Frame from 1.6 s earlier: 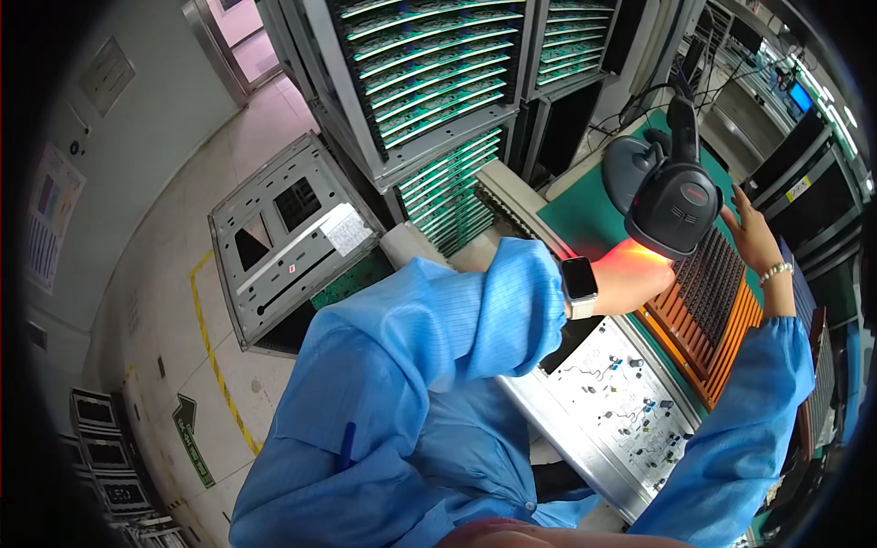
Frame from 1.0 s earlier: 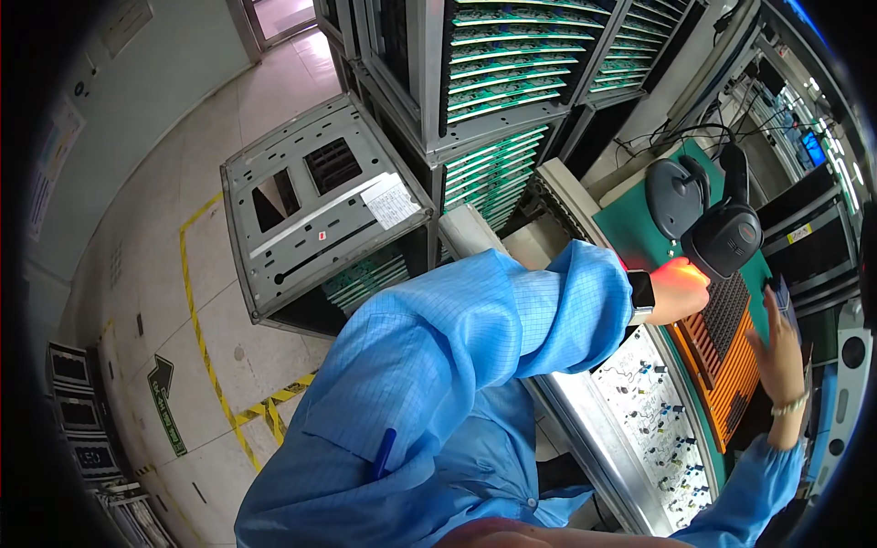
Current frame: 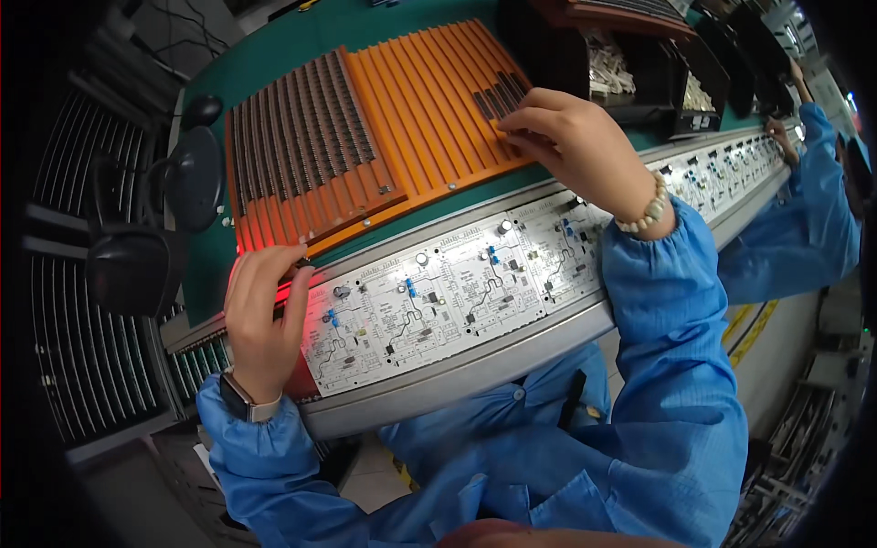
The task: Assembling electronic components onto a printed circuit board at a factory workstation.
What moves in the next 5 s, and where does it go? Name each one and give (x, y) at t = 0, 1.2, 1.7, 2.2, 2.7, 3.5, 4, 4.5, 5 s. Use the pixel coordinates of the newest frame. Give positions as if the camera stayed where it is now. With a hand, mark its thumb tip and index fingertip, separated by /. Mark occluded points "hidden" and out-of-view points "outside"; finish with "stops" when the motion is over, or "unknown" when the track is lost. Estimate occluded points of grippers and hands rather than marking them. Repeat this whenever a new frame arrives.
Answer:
small black electronic component: (302, 262) (344, 334) (354, 331) (364, 329) hidden hidden hidden hidden hidden
left hand: (297, 271)/(293, 248) (338, 346)/(345, 329) (341, 339)/(339, 325) (354, 340)/(349, 328) (353, 337)/(353, 325) (350, 334)/(356, 318) (353, 338)/(360, 322) (359, 320)/(365, 317) (364, 321)/(363, 323)
right hand: (519, 139)/(506, 124) (523, 141)/(519, 133) (528, 138)/(522, 131) (529, 139)/(523, 132) (529, 140)/(521, 131) (528, 146)/(529, 134) (525, 136)/(517, 128) stops

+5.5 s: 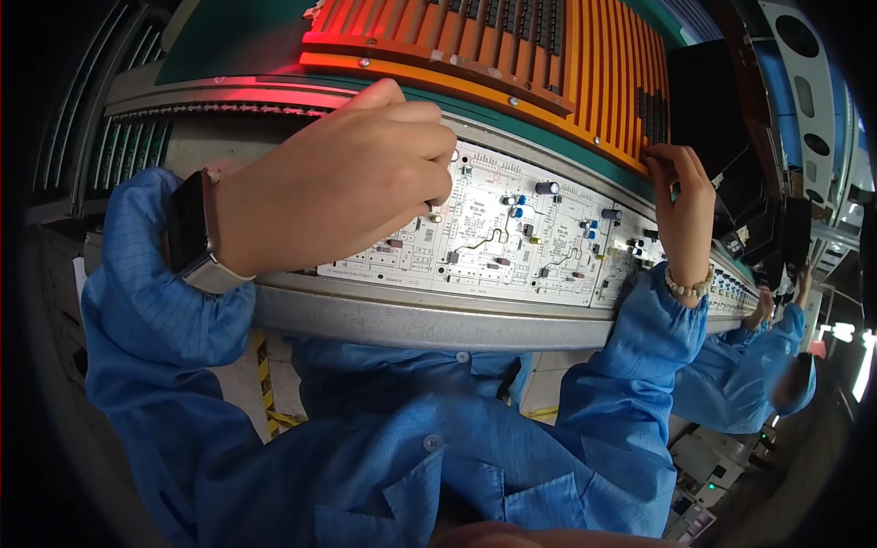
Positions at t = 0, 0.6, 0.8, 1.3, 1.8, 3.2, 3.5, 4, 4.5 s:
left hand: (417, 204)/(421, 203) (401, 213)/(423, 208) (402, 213)/(428, 207) (419, 218)/(440, 209) (416, 223)/(439, 215) (415, 229)/(443, 217) (413, 212)/(445, 201) (434, 212)/(452, 199) (453, 212)/(463, 201)
right hand: (652, 162)/(650, 148) (650, 161)/(648, 147) (648, 164)/(648, 151) (653, 168)/(651, 155) (657, 173)/(654, 157) (651, 168)/(652, 153) (650, 167)/(650, 153) (655, 161)/(653, 147) (671, 160)/(672, 145)

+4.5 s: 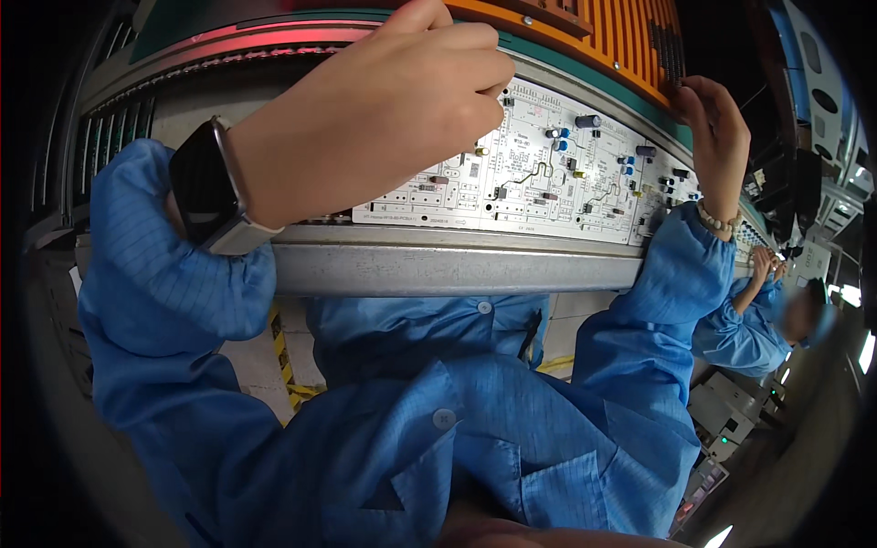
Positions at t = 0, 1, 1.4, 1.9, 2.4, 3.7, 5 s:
small black electronic component: hidden hidden hidden (491, 131) (493, 135) hidden (523, 141)
left hand: (462, 141)/(473, 127) (462, 86)/(477, 78) (456, 87)/(471, 79) (438, 129)/(454, 116) (440, 137)/(466, 122) (453, 134)/(523, 128) outside
right hand: (683, 93)/(682, 79) (436, 171)/(420, 141) (445, 187)/(423, 164) (529, 152)/(498, 117) (528, 153)/(504, 123) (745, 124)/(749, 111) (737, 143)/(738, 141)

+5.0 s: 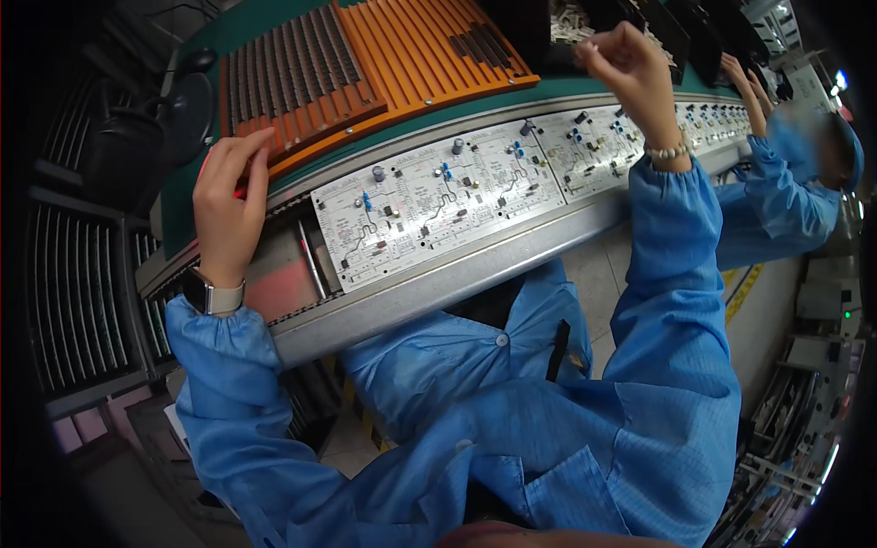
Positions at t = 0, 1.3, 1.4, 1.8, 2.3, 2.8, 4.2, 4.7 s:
long white connector: (586, 48) (509, 208) (509, 208) (521, 205) (536, 202) stops
long white connector: hidden hidden hidden hidden hidden hidden (555, 38) (517, 47)
small white connector: hidden hidden hidden (327, 156) (469, 166) (470, 167) hidden hidden
left hand: (260, 154)/(267, 134) (190, 198)/(189, 189) (190, 201)/(189, 192) (321, 166)/(317, 148) (462, 172)/(459, 164) (463, 172)/(460, 165) (285, 192)/(279, 184) (202, 163)/(195, 157)
right hand: (581, 52)/(584, 48) (515, 211)/(514, 202) (513, 213)/(514, 204) (512, 209)/(512, 201) (566, 27)/(564, 31) (563, 26)/(562, 37) (567, 49)/(557, 37) (527, 58)/(511, 40)

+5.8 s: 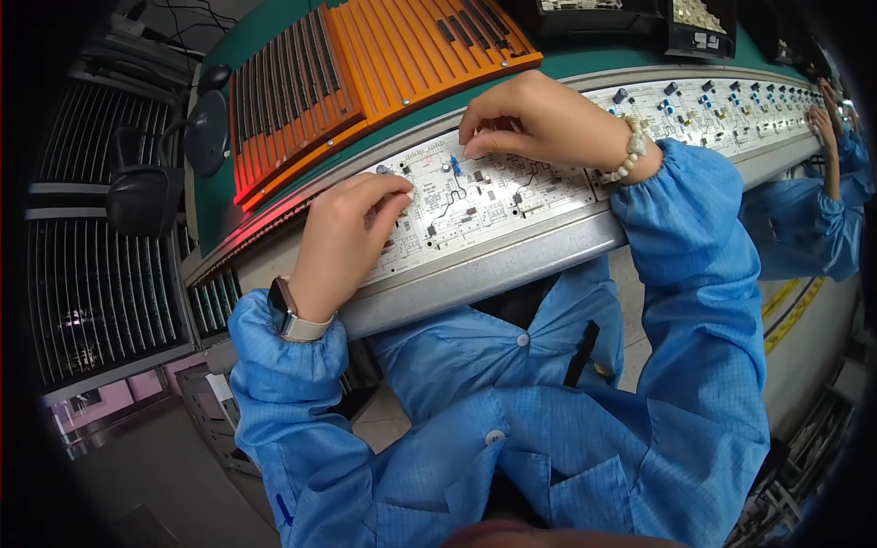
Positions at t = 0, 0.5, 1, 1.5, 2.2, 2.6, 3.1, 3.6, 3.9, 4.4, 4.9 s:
long white connector: (469, 144) (455, 154) (445, 235) (466, 234) stops
small white connector: hidden hidden hidden hidden (238, 171) (234, 177) (226, 179) (229, 181) (230, 183) (361, 224) (359, 223)
left hand: (401, 202)/(402, 187) (405, 200)/(405, 188) (392, 193)/(389, 178) (231, 215)/(230, 210) (232, 175)/(233, 171) (233, 181)/(230, 180) (224, 182)/(220, 180) (214, 182)/(213, 179) (223, 190)/(221, 177) (351, 232)/(354, 218) (350, 228)/(350, 216)
right hand: (471, 161)/(469, 144) (460, 165)/(454, 151) (453, 235)/(455, 225) (516, 30)/(519, 15) (545, 44)/outside (547, 39)/outside (553, 20)/outside (549, 11)/(554, 0) (547, 7)/outside (518, 31)/(524, 18) (516, 37)/(534, 29)

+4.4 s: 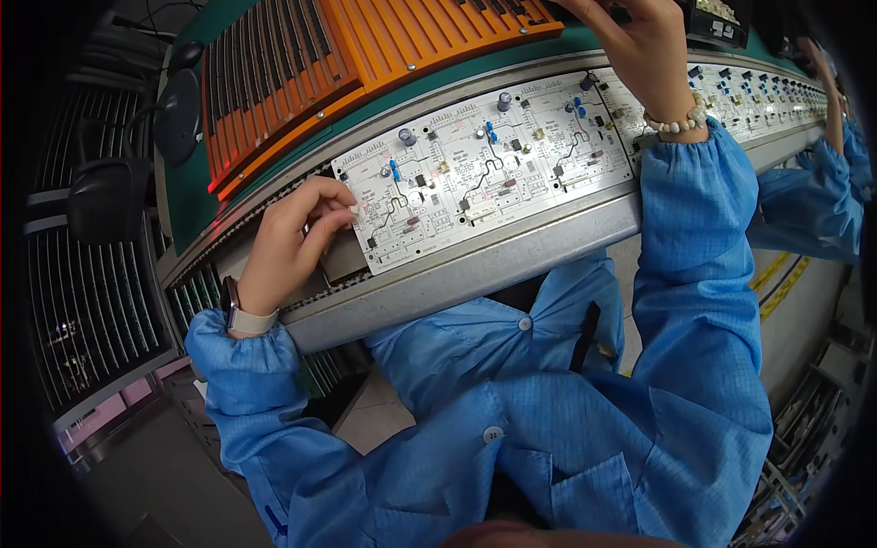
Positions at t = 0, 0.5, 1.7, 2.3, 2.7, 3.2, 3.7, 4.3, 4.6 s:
white circuit board panel with green underside: hidden hidden hidden (285, 374) (316, 355) (312, 363) (360, 360) (343, 365) (328, 430)
long white connector: hidden (562, 16) (401, 273) (407, 261) (410, 254) (414, 247) (420, 251) (411, 274) (423, 275)
left hand: (342, 219)/(345, 203) (341, 215)/(341, 201) (301, 215)/(306, 194) (304, 394)/(302, 384) (333, 367)/(334, 361) (358, 355)/(360, 347) (375, 352)/(377, 349) (366, 375)/(367, 378) (341, 395)/(345, 403)
right hand: outside (546, 0)/outside (425, 253)/(422, 239) (446, 220)/(431, 219) (434, 231)/(421, 233) (441, 237)/(431, 231) (447, 242)/(443, 238) (417, 265)/(421, 252) (407, 402)/(401, 392)

